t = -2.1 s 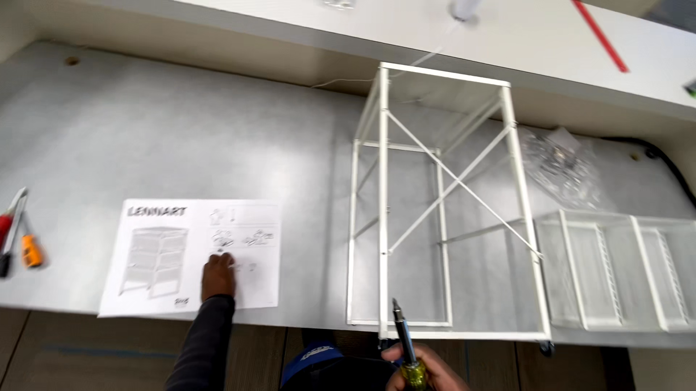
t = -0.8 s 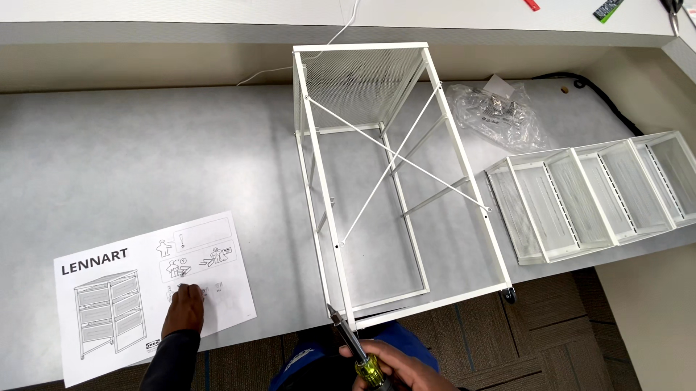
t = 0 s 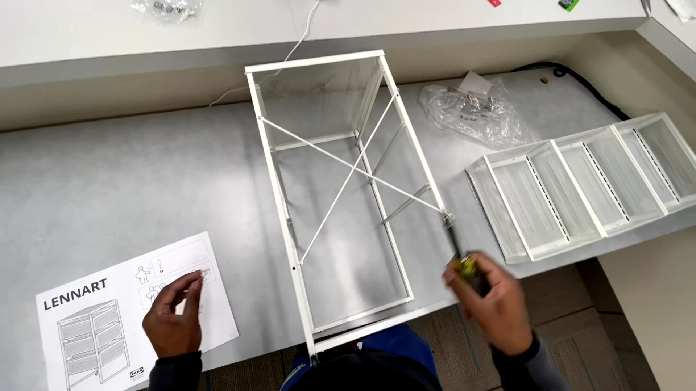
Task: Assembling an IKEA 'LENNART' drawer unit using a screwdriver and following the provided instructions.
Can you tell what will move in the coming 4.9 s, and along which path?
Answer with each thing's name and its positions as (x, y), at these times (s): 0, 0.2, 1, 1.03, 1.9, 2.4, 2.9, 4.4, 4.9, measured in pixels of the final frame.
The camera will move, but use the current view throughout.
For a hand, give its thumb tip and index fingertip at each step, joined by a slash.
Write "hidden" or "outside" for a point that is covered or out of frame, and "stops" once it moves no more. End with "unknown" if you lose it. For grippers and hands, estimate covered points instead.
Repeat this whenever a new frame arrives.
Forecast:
black and yellow-green screwdriver: (465, 266) (473, 225) (448, 217) (448, 218) (478, 226) (535, 233) (547, 233) (505, 218) (497, 205)
small metal screw: (202, 273) (283, 248) (331, 241) (330, 243) (431, 241) (456, 227) (455, 227) (451, 226) (448, 224)
left hand: (196, 282)/(198, 275) (275, 257)/(279, 250) (327, 240)/(332, 242) (327, 241)/(332, 243) (428, 243)/(433, 240) (451, 233)/(461, 221) (448, 231)/(464, 215) (449, 228)/(460, 216) (448, 227)/(456, 217)
right hand: (447, 278)/(446, 279) (461, 231)/(466, 227) (443, 221)/(447, 218) (443, 222)/(447, 219) (476, 233)/(462, 222) (539, 251)/(542, 229) (558, 251)/(560, 235) (509, 234)/(503, 197) (497, 212)/(491, 191)

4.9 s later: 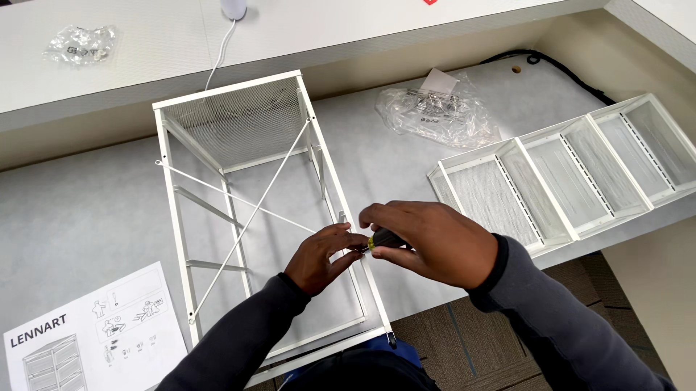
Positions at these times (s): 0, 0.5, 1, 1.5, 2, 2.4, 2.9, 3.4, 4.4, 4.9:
black and yellow-green screwdriver: (372, 242) (373, 239) (375, 240) (370, 247) (367, 249) (366, 242) (362, 245) (367, 251) (403, 257) (365, 334)
white X-shaped cross brace: (258, 207) (258, 207) (259, 208) (261, 207) (265, 204) (267, 202) (269, 200) (278, 196) (250, 211) (250, 211)
left hand: (362, 254)/(369, 242) (361, 255)/(367, 244) (358, 255)/(367, 246) (362, 256)/(367, 247) (356, 248)/(362, 237) (356, 246)/(359, 241) (361, 246)/(366, 236) (364, 243)/(368, 235) (107, 335)/(110, 331) (143, 351)/(117, 353)
right hand: (372, 250)/(366, 227) (361, 252)/(357, 225) (365, 246)/(368, 218) (370, 241)/(382, 218) (372, 250)/(373, 225) (369, 240)/(392, 214) (368, 247)/(387, 213) (375, 248)/(393, 219) (451, 254)/(464, 267) (400, 348)/(389, 362)

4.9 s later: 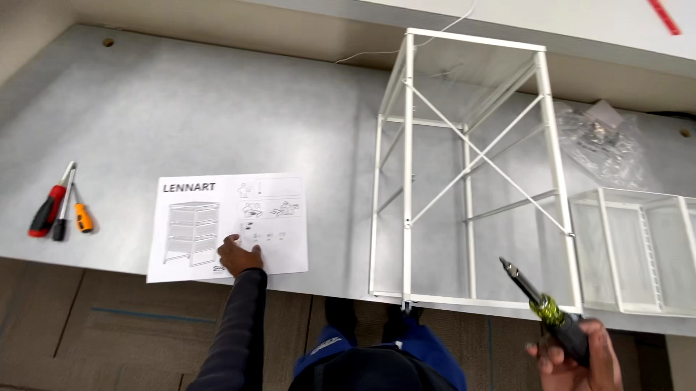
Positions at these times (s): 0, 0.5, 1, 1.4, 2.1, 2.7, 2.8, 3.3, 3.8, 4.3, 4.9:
black and yellow-green screwdriver: (547, 311) (481, 360) (471, 344) (467, 314) (517, 301) (471, 280) (455, 261) (466, 142) (461, 121) (434, 110) (440, 103)
small metal screw: hidden hidden (247, 222) (314, 217) (481, 302) (421, 243) (413, 227) (405, 94) (404, 93) (408, 89) (412, 85)
left hand: (256, 246)/(238, 238) (249, 229)/(248, 229) (253, 225)/(252, 220) (317, 218)/(309, 217) (467, 294)/(483, 305) (422, 246)/(418, 242) (412, 229)/(408, 225) (402, 100)/(401, 86) (404, 92)/(403, 83) (409, 90)/(408, 82) (410, 86)/(407, 80)
right hand: (597, 336)/(573, 345) (528, 371)/(516, 371) (519, 370)/(508, 365) (519, 345)/(489, 319) (498, 342)/(491, 293) (434, 296)/(442, 265) (423, 283)/(427, 254) (474, 170)/(483, 144) (468, 146)/(475, 124) (432, 133)/(446, 119) (438, 124)/(451, 112)

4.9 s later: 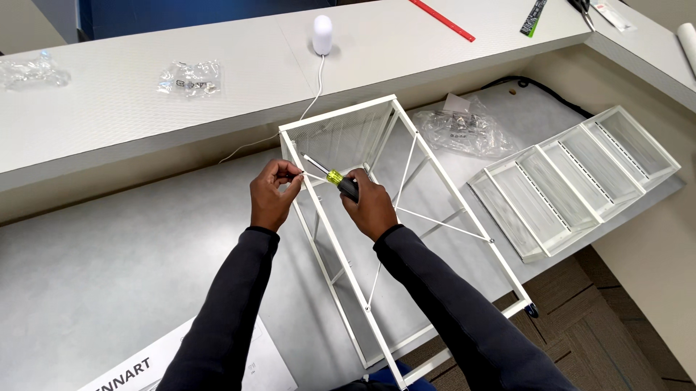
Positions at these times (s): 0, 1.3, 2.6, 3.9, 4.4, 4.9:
black and yellow-green screwdriver: (335, 177) (331, 160) (317, 155) (322, 148) (322, 146) (312, 147)
left hand: (301, 176)/(296, 172) (302, 173)/(297, 166) (307, 171)/(298, 164) stops
right hand: (343, 195)/(348, 180) (340, 152)/(353, 140) (310, 147)/(317, 131) (322, 131)/(330, 120) (315, 125)/(326, 111) (299, 129)/(309, 112)

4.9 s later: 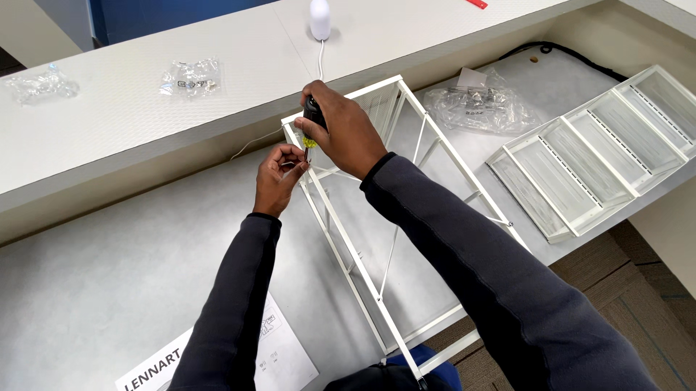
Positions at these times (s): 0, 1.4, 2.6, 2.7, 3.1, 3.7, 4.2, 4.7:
black and yellow-green screwdriver: (310, 139) (307, 137) (304, 139) (313, 137) (317, 137) (326, 137) (324, 139) (428, 134)
left hand: (310, 162)/(303, 152) (290, 234)/(292, 234) (247, 378)/(252, 375) (245, 383)/(249, 378) outside (252, 367)/(249, 361) (249, 366)/(251, 342) (252, 363)/(256, 358)
right hand: (295, 122)/(303, 103) (301, 117)/(305, 94) (302, 126)/(307, 96) (301, 111)/(329, 87) (301, 113)/(344, 94) (335, 131)/(350, 96) (315, 124)/(356, 107) (467, 128)/(457, 141)

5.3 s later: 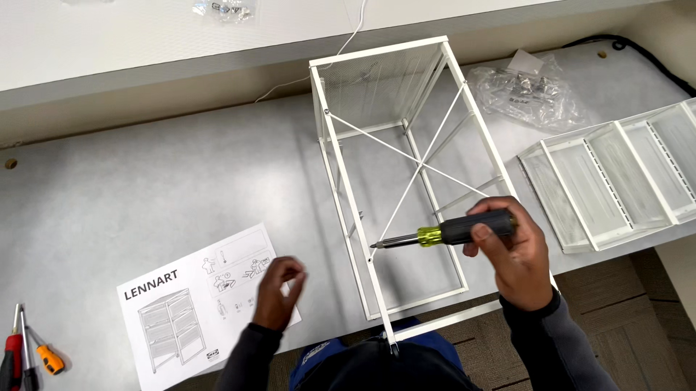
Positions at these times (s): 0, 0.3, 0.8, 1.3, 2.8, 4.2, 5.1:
black and yellow-green screwdriver: (431, 236) (417, 245) (414, 239) (416, 244) (385, 245) (386, 246) (398, 255)
small metal screw: (302, 273) (368, 263) (378, 258) (382, 258) (366, 254) (358, 259) (367, 256)
left hand: (303, 273)/(302, 271) (363, 268)/(362, 264) (377, 262)/(376, 256) (379, 262)/(379, 257) (372, 260)/(379, 235) (262, 271)/(261, 254) (231, 286)/(238, 274)
right hand: (477, 228)/(474, 217) (448, 232)/(452, 217) (429, 230)/(437, 214) (425, 246)/(426, 223) (403, 258)/(404, 223) (401, 252)/(424, 229) (409, 274)/(428, 237)

